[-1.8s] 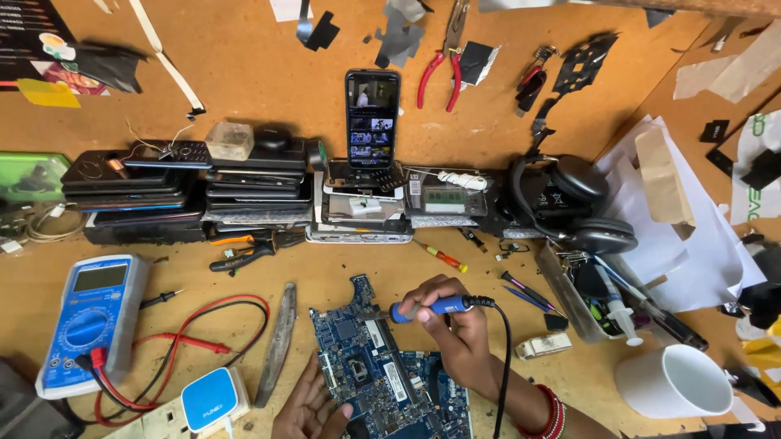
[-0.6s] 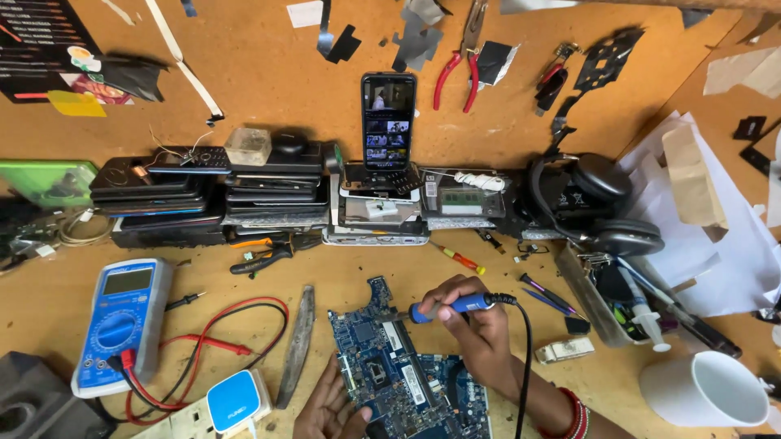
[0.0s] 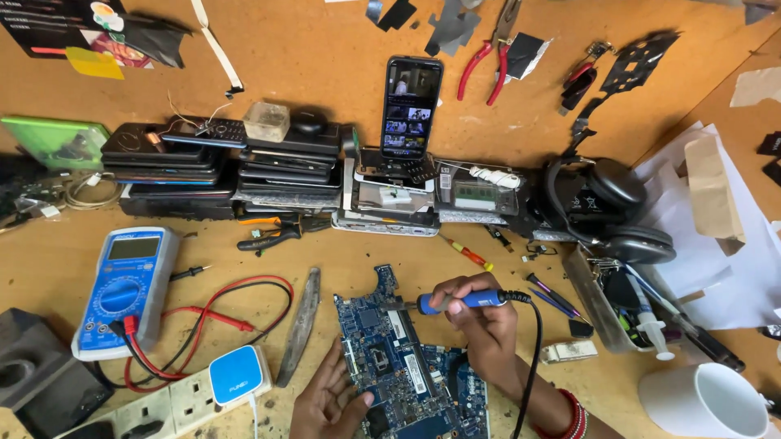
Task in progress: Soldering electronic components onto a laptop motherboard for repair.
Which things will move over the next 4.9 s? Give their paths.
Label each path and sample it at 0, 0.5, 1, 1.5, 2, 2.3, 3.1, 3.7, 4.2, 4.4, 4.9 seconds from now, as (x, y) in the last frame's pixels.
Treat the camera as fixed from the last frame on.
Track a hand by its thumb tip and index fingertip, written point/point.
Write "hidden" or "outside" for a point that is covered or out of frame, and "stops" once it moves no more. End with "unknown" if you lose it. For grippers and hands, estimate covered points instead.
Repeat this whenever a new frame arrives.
right hand: (453, 302)/(456, 299) (454, 301)/(457, 298) (457, 294)/(460, 289) (458, 296)/(462, 288) (465, 292)/(470, 285) (462, 294)/(466, 286) (453, 300)/(454, 294) stops

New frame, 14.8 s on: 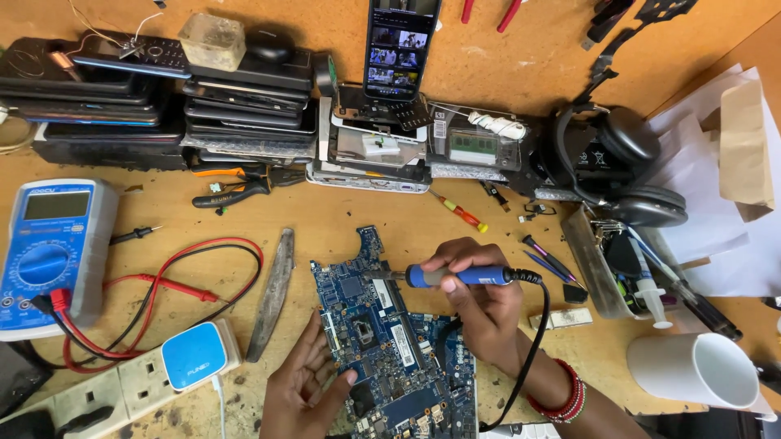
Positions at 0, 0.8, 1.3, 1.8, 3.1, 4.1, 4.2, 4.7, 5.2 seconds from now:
blue soldering iron: (454, 276) (456, 275) (462, 269) (504, 253) (520, 255) (535, 249) (542, 243) (578, 228) (601, 219)
blue laptop motherboard with narrow tab: (377, 340) (378, 343) (378, 343) (365, 333) (360, 336) (361, 267) (366, 261) (388, 293) (402, 353)
left hand: (353, 373)/(311, 313) (355, 373)/(313, 311) (355, 374)/(314, 311) (335, 365)/(320, 327) (310, 389)/(289, 344) (332, 367)/(321, 357) (334, 345)/(318, 339) (360, 358)/(368, 349) (379, 408)/(395, 396)
right hand: (449, 280)/(452, 270) (451, 277)/(456, 270) (458, 271)/(465, 264) (509, 256)/(523, 250) (529, 260)/(547, 254) (545, 252)/(558, 246) (553, 244)/(565, 240) (591, 225)/(597, 230) (620, 214)/(617, 218)

